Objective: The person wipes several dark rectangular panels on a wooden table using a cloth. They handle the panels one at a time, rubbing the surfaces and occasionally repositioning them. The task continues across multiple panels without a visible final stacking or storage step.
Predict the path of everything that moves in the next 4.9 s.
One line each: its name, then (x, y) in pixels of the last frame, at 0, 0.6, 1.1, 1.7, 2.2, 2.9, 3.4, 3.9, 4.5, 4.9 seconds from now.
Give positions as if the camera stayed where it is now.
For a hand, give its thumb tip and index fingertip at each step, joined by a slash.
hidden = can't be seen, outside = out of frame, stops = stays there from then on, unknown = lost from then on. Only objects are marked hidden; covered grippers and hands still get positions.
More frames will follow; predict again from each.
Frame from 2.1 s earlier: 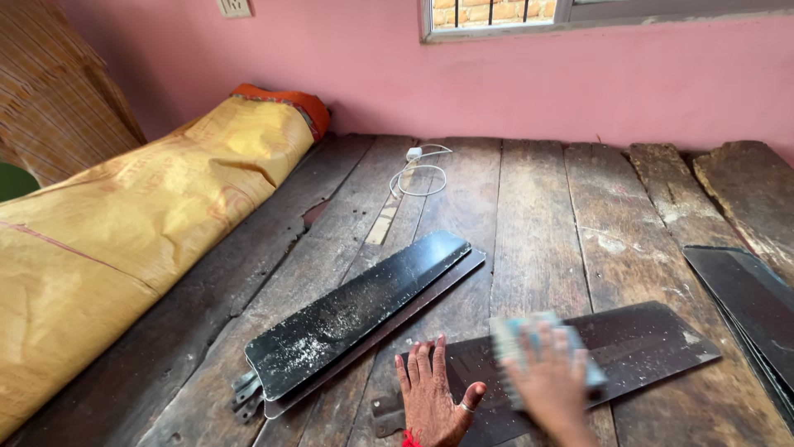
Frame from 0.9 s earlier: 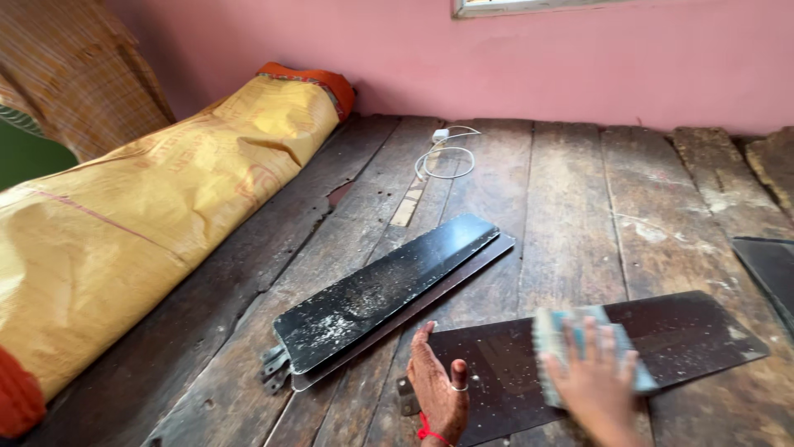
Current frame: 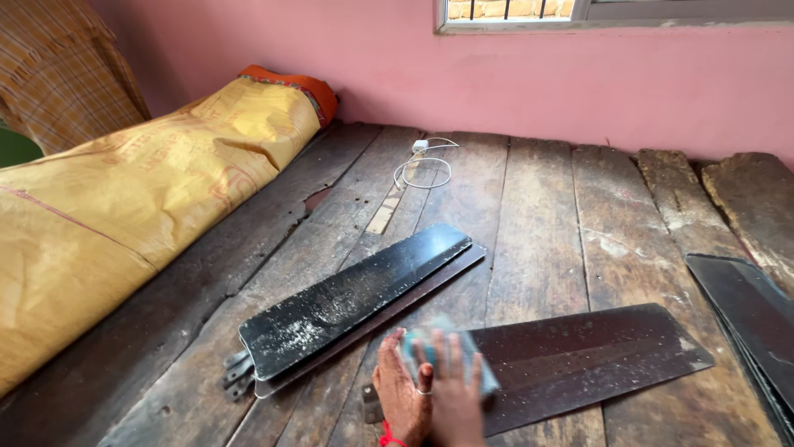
light blue cleaning cloth: (449, 363) (541, 357) (615, 351) (605, 344) (640, 334) (640, 310) (689, 324) (681, 338) (654, 333) (675, 334)
dark brown fan blade panel: (546, 368) (552, 361) (551, 364) (538, 354) (537, 347) (547, 346) (572, 345) (569, 344) (556, 347) (563, 349)
left hand: (428, 365)/(397, 331) (487, 371)/(446, 328) (500, 382)/(472, 333) (575, 403)/(543, 326) (596, 397)/(561, 307) (584, 381)/(555, 312) (601, 392)/(564, 306) (560, 336)/(570, 313) (558, 347)/(560, 314) (553, 346)/(559, 316)
right hand: (441, 378)/(424, 338) (509, 362)/(526, 320) (571, 351)/(591, 316) (582, 363)/(593, 324) (610, 345)/(624, 310) (604, 313)/(618, 285) (647, 323)/(667, 294) (632, 341)/(649, 308) (614, 319)/(639, 295) (629, 319)/(651, 296)

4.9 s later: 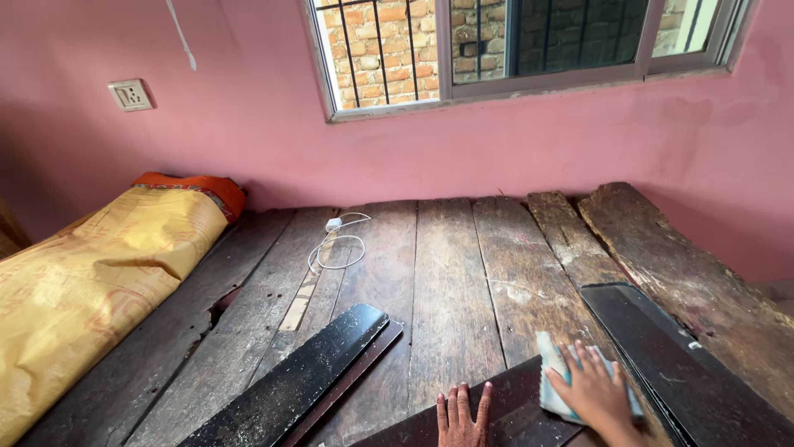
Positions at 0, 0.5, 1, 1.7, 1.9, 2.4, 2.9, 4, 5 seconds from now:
light blue cleaning cloth: (586, 379) (567, 381) (567, 383) (544, 394) (569, 382) (550, 398) (533, 402) (497, 400) (489, 406)
dark brown fan blade panel: (494, 416) (483, 421) (482, 421) (486, 414) (488, 418) (487, 424) (490, 418) (480, 416) (475, 415)
left hand: (485, 415)/(484, 380) outside/(476, 382) (509, 427)/(481, 383) (485, 408)/(483, 378) (489, 412)/(484, 377) (519, 436)/(483, 382) (492, 412)/(484, 377) (439, 415)/(437, 390) (434, 411)/(433, 387)
right hand: (543, 372)/(559, 342) (529, 375)/(543, 344) (526, 378)/(542, 347) (517, 401)/(524, 360) (530, 375)/(548, 346) (516, 395)/(529, 357) (501, 406)/(513, 364) (467, 405)/(479, 365) (466, 418)/(473, 374)

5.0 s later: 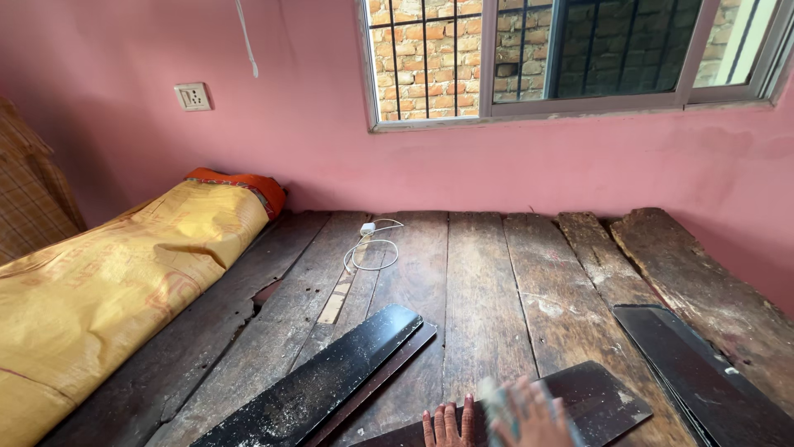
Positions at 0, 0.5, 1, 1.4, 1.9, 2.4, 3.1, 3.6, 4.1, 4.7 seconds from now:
light blue cleaning cloth: (526, 415) (518, 416) (510, 422) (546, 418) (527, 421) (522, 422) outside (469, 438) (503, 426) outside
dark brown fan blade panel: (511, 422) (509, 424) (512, 426) (513, 426) (508, 430) (509, 429) (508, 439) (501, 441) (500, 446) outside
left hand: (469, 414)/(469, 391) (474, 419)/(471, 391) (462, 431)/(449, 404) (447, 431)/(445, 406) (446, 430)/(435, 404) outside/(412, 421) outside/(374, 421) outside/(370, 419) outside/(366, 417) outside/(367, 422)
right hand: (503, 424)/(511, 382) (494, 426)/(509, 382) (486, 425)/(498, 386) (509, 418)/(526, 380) (490, 422)/(506, 379) (486, 421)/(507, 383) outside/(433, 403) (438, 434)/(459, 391) (466, 416)/(487, 376) outside/(467, 404)

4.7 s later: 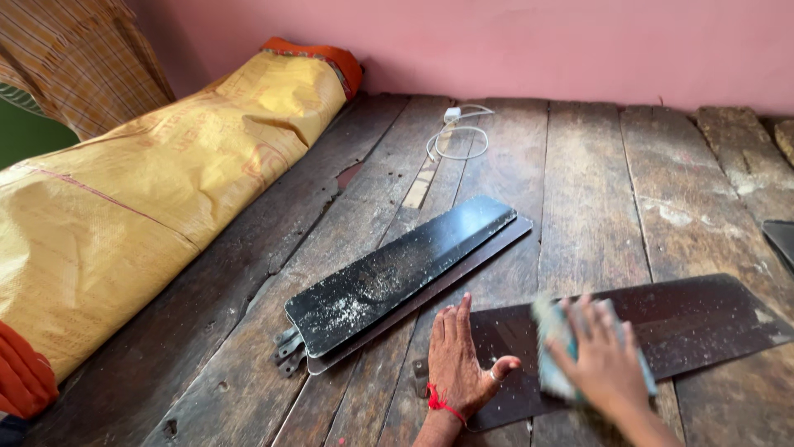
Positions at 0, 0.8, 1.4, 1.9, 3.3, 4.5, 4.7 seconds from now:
light blue cleaning cloth: (589, 351) (504, 323) (568, 324) (606, 327) (664, 305) (763, 334) (719, 335)
dark brown fan blade panel: (613, 346) (589, 332) (605, 337) (616, 332) (636, 326) (611, 341) (596, 340)
left hand: (522, 362)/(460, 296) (453, 337)/(408, 292) (532, 346)/(476, 299) (576, 382)/(529, 302) (567, 351)/(575, 339) (646, 382)/(597, 311) (658, 373)/(610, 305)
right hand: (544, 340)/(561, 294) (475, 317)/(486, 281) (535, 322)/(543, 280) (576, 321)/(587, 279) (658, 284)/(668, 284) (704, 316)/(718, 291) (679, 325)/(692, 299)

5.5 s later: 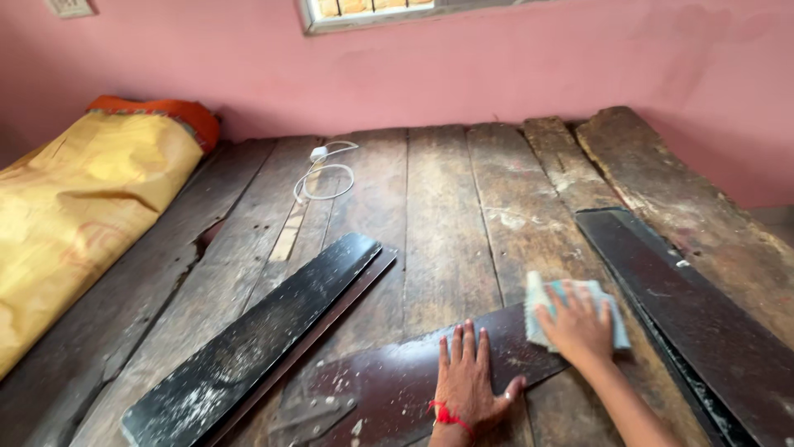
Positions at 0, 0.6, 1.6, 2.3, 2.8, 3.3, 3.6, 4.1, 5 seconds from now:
light blue cleaning cloth: (573, 314) (478, 350) (366, 402) (425, 390) (431, 378) (444, 365) (519, 333) (515, 344) (568, 313)
dark brown fan blade panel: (462, 363) (467, 368) (446, 382) (457, 373) (471, 370) (469, 366) (472, 366) (472, 366) (472, 360)
left hand: (522, 380)/(477, 327) (404, 384)/(370, 346) (331, 398)/(277, 362) (361, 400)/(319, 372) (371, 401)/(331, 369) (409, 397)/(370, 362) (413, 400)/(377, 363) (436, 383)/(404, 344) (479, 364)/(442, 322)
right hand: (534, 312)/(543, 284) (447, 352)/(454, 321) (339, 402)/(325, 388) (393, 396)/(387, 352) (398, 381)/(399, 343) (415, 366)/(419, 332) (481, 333)/(484, 303) (484, 347)/(484, 313) (533, 306)/(538, 280)

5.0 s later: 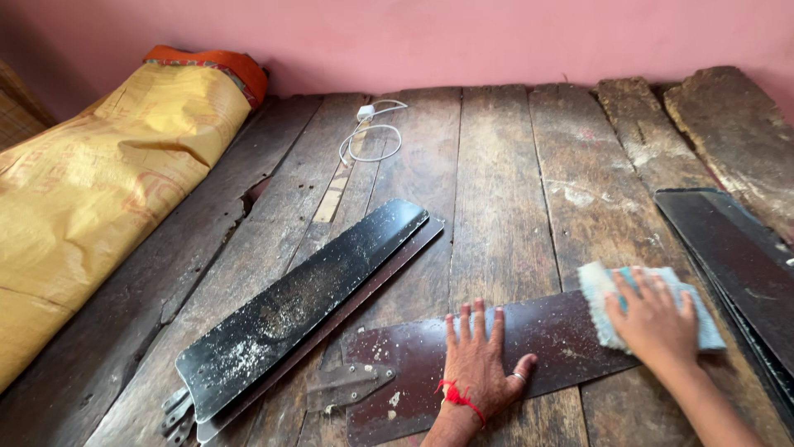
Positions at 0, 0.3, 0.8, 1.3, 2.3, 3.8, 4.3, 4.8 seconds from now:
light blue cleaning cloth: (648, 309) (604, 331) (614, 337) (633, 342) (558, 362) (544, 346) (588, 350) (614, 342)
dark brown fan blade panel: (527, 350) (527, 351) (506, 368) (514, 368) (522, 366) (514, 360) (530, 363) (517, 364)
left hand: (535, 356)/(496, 305) (567, 386)/(528, 312) (556, 375)/(519, 320) (492, 418)/(451, 358) (454, 408)/(423, 361) (426, 384)/(386, 346) (450, 393)/(419, 347) (462, 397)/(432, 346)
right hand: (605, 297)/(613, 268) (572, 328)/(572, 292) (576, 329)/(591, 298) (579, 333)/(598, 300) (525, 380)/(526, 338) (502, 352)/(511, 310) (536, 369)/(537, 318) (568, 353)/(576, 309)

